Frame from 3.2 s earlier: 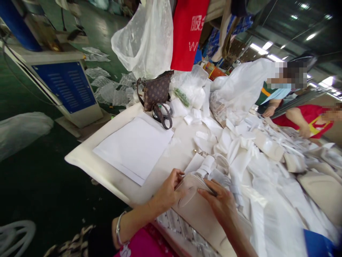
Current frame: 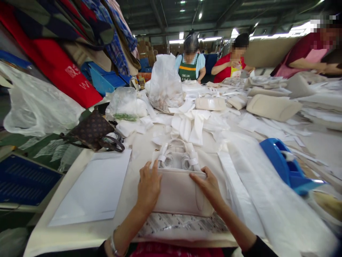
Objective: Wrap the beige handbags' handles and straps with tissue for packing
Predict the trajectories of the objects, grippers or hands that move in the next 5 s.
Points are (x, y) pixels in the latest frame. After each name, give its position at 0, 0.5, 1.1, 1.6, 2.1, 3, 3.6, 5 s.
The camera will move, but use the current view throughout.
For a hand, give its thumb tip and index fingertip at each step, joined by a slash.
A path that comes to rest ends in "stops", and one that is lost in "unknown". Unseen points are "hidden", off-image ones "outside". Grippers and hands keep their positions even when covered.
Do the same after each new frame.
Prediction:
beige handbag: (177, 190) (178, 192) (175, 193) (175, 190) (178, 190) (178, 175) (187, 173) (186, 175)
left hand: (161, 174)/(160, 163) (181, 178)/(183, 173) (178, 178)/(183, 172) (161, 158)/(158, 154) (186, 145)/(184, 145) (182, 144)/(182, 148) stops
right hand: (192, 175)/(199, 177) (188, 162)/(194, 157) (180, 173)/(173, 167) (177, 174)/(172, 176) (176, 173)/(172, 177) (244, 140)/(239, 141) (237, 131)/(240, 130) (233, 134)/(234, 135)

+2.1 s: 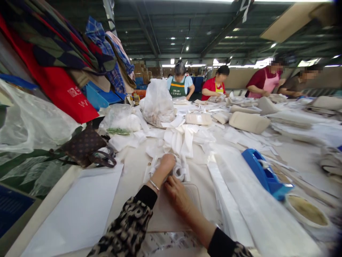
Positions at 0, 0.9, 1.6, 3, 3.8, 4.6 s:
beige handbag: (171, 206) (172, 188) (180, 184) (178, 186) stops
right hand: (168, 186)/(164, 191) (227, 152)/(224, 152) (222, 144)/(225, 143) (219, 146)/(220, 147) (222, 143)/(223, 144) (224, 135)/(225, 137)

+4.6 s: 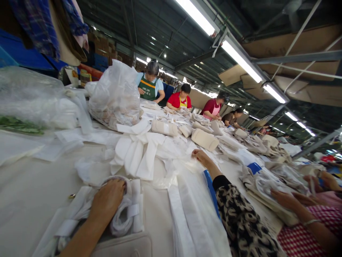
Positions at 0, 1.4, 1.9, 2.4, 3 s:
beige handbag: (118, 247) outside outside outside outside
long translucent tissue strip: (195, 189) (249, 193) outside outside (132, 242)
left hand: (121, 186)/(123, 189) (122, 185)/(122, 189) (124, 184)/(122, 190) (129, 183)/(132, 190) (130, 184)/(129, 191)
right hand: (189, 154)/(189, 155) (277, 175)/(279, 175) outside unknown

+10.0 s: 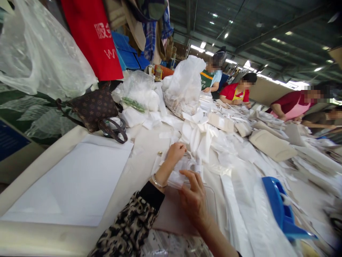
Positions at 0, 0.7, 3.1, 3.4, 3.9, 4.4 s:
beige handbag: (179, 208) (180, 207) (183, 206) (181, 211) (184, 211) (187, 213)
long translucent tissue strip: (179, 182) (173, 210) (179, 203) (182, 217) (185, 218) (187, 216)
left hand: (185, 148)/(187, 152) (188, 156)/(188, 158) (181, 193)/(185, 183) (181, 195)/(186, 182) (181, 196)/(184, 186) (181, 196)/(187, 187)
right hand: (184, 186)/(179, 192) (182, 208)/(174, 210) unknown

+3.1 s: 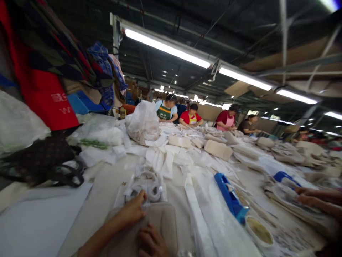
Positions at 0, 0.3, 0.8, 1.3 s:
long translucent tissue strip: (140, 225) (143, 239) (147, 240) (147, 234)

